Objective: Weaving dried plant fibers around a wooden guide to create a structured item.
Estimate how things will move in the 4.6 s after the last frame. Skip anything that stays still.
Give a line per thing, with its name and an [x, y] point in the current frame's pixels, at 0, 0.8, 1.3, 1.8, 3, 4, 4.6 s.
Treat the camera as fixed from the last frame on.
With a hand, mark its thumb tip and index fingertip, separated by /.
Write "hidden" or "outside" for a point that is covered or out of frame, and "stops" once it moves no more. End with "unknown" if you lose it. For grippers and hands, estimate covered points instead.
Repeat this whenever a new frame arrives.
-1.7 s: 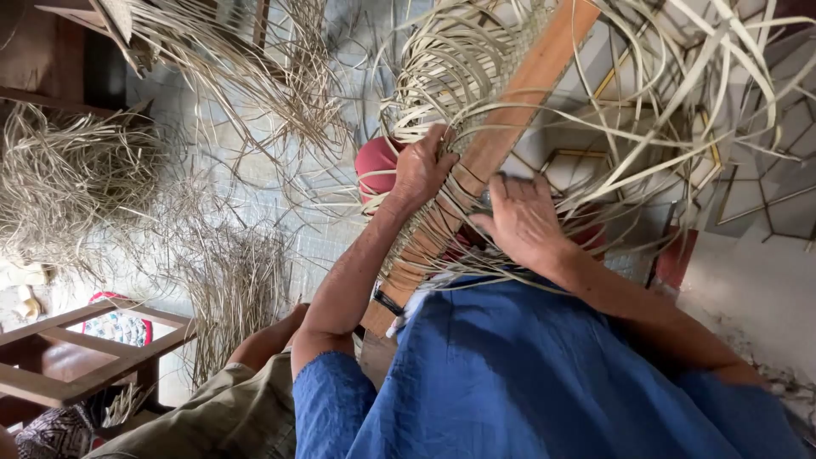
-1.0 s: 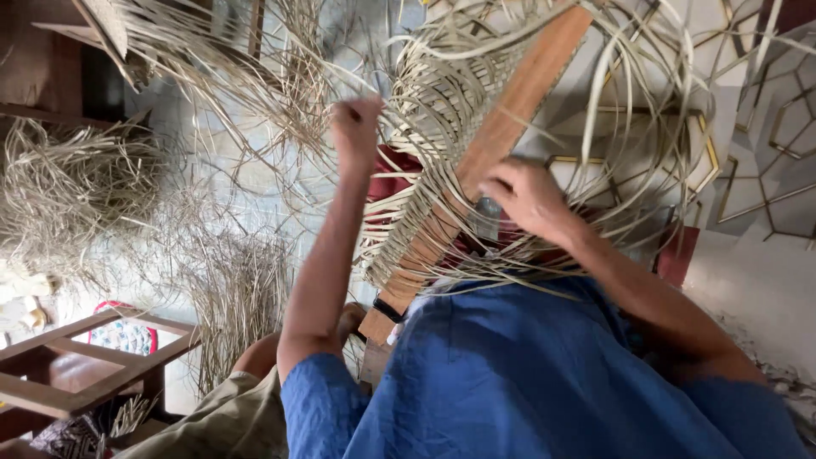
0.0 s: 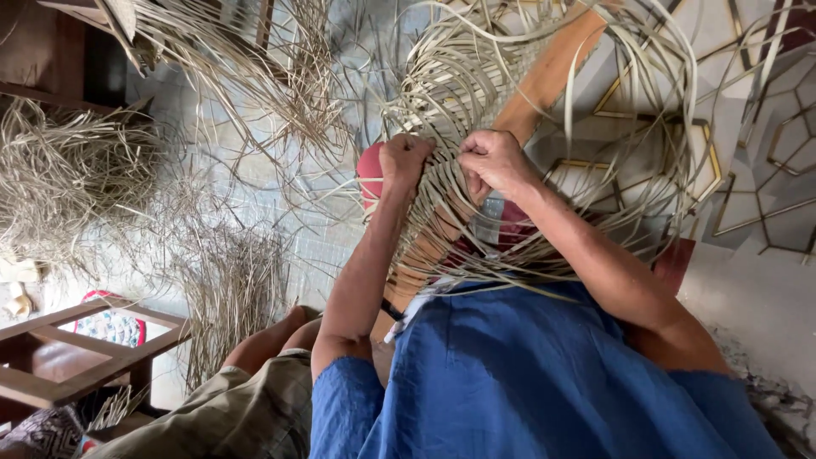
left hand: [432, 143]/[422, 148] [127, 211]/[107, 187] [373, 151]/[376, 146] [430, 160]/[421, 162] [426, 167]/[429, 167] [434, 168]/[428, 172] [433, 168]/[429, 168]
right hand: [462, 159]/[459, 153] [465, 165]/[455, 164] [465, 139]/[450, 138] [458, 135]/[446, 132] [453, 121]/[450, 127] [438, 188]/[464, 186] [449, 141]/[451, 141]

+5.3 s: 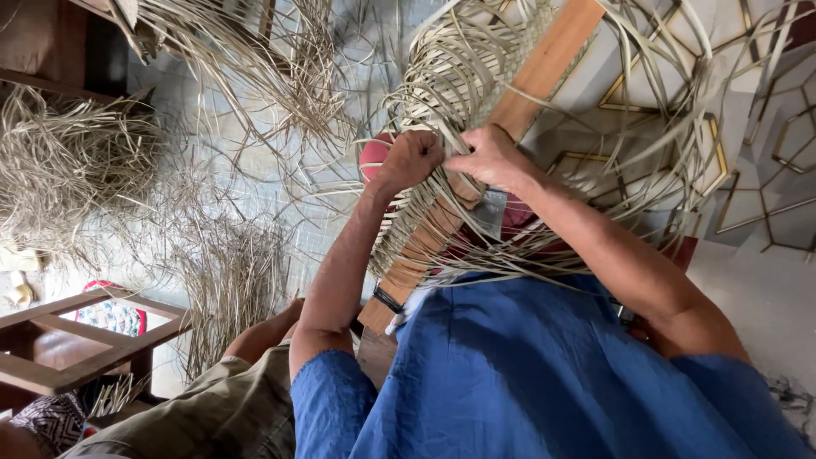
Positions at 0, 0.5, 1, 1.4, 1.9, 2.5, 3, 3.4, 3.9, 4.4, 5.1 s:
left hand: [439, 154]/[429, 163] [445, 160]/[427, 166] [446, 161]/[428, 165] [445, 160]/[428, 164] [444, 159]/[426, 164] [445, 152]/[431, 164] [447, 158]/[429, 163] [446, 160]/[432, 163] [451, 155]/[433, 164] [454, 145]/[442, 162] [458, 152]/[442, 145]
right hand: [445, 165]/[454, 161] [467, 173]/[472, 172] [464, 171]/[475, 165] [468, 161]/[477, 160] [455, 135]/[464, 137] [433, 175]/[464, 174] [458, 171]/[462, 174] [464, 133]/[475, 139] [462, 136]/[473, 138] [469, 166]/[476, 163] [592, 136]/[633, 106]

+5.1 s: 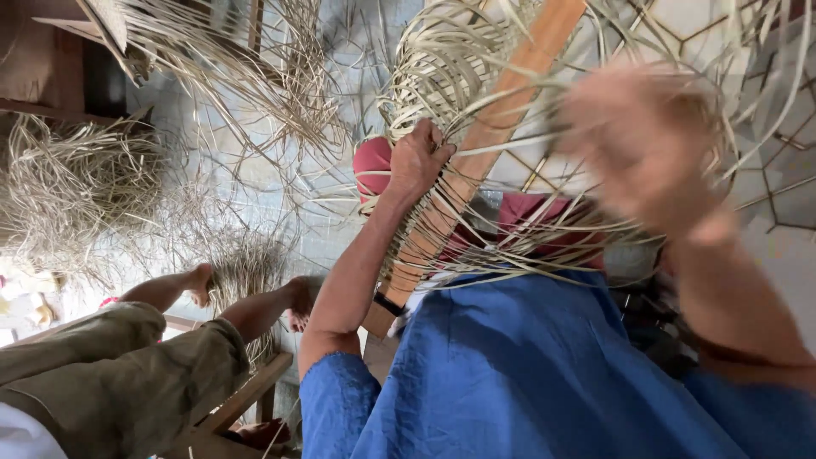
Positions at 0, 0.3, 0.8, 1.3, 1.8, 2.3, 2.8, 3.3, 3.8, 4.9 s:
left hand: [451, 149]/[435, 143] [456, 152]/[444, 141] [370, 44]/[363, 54] [436, 152]/[434, 167] [451, 149]/[441, 146] [430, 128]/[412, 129] [275, 161]/[288, 137] [413, 133]/[407, 130] [431, 158]/[424, 161] [432, 150]/[429, 159]
right hand: [578, 125]/[615, 93] [472, 207]/[496, 159] [497, 222]/[499, 226] [495, 90]/[493, 86] [462, 141]/[448, 139] [463, 142]/[460, 137] [462, 152]/[457, 146] [466, 123]/[458, 119] [472, 124]/[464, 121] [427, 150]/[444, 161]

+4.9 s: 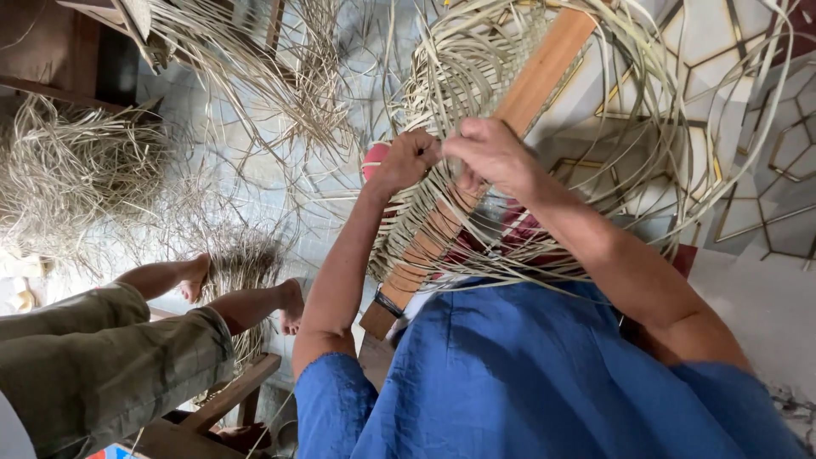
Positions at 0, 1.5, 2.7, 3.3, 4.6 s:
right hand: [434, 155]/[450, 166] [447, 148]/[464, 152] [461, 172]/[469, 176] [449, 137]/[462, 142] [471, 166]/[475, 168]

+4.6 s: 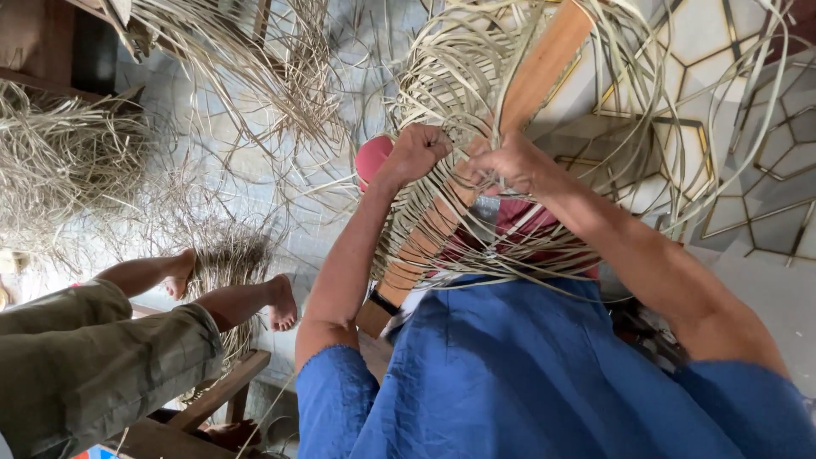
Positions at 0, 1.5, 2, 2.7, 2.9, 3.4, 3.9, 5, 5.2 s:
left hand: [450, 148]/[435, 157] [455, 143]/[435, 156] [458, 145]/[448, 156] [445, 116]/[447, 120] [384, 18]/[388, 26] [420, 123]/[407, 131] [453, 143]/[445, 144] [438, 117]/[435, 123] [429, 118]/[411, 120]
right hand: [473, 159]/[476, 161] [452, 148]/[482, 150] [692, 88]/[711, 72] [496, 212]/[506, 212] [498, 218]/[505, 217] [488, 161]/[484, 154] [469, 141]/[460, 132] [464, 154]/[462, 139] [516, 112]/[506, 108]

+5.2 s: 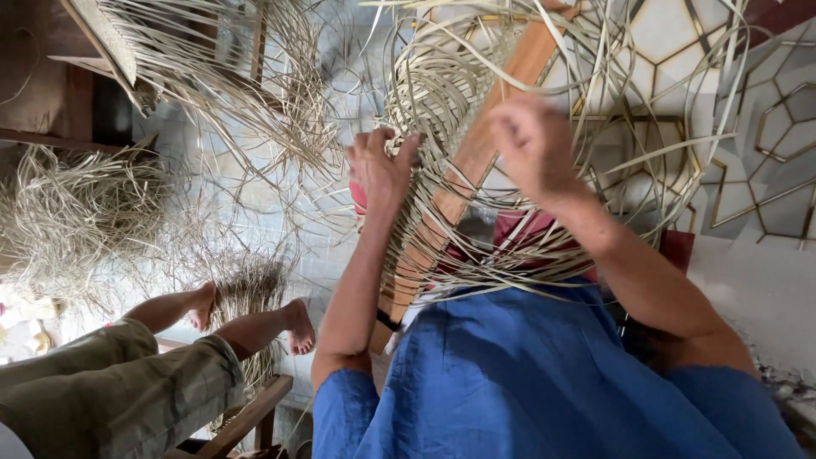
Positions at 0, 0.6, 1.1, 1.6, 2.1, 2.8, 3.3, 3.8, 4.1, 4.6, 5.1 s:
single pale dried fiber strip: hidden [470, 173] [466, 192] [460, 185] [467, 189] [486, 205] [487, 211] hidden hidden hidden hidden
left hand: [414, 136]/[396, 139] [456, 158]/[457, 167] [448, 175]/[448, 187] [473, 195]/[466, 195] [483, 218]/[475, 226] [506, 258]/[499, 253] [424, 180]/[425, 174] [431, 150]/[432, 139] [451, 154]/[447, 151] [164, 187]/[149, 162] [403, 145]/[400, 133]
right hand: [494, 123]/[484, 121] [486, 189]/[482, 186] [478, 194]/[477, 203] [480, 195]/[478, 204] [473, 195]/[478, 195] [502, 139]/[505, 148] [589, 285]/[568, 286] [462, 158]/[450, 148] [456, 160]/[450, 149] [455, 159]/[453, 157] [461, 155]/[458, 150]

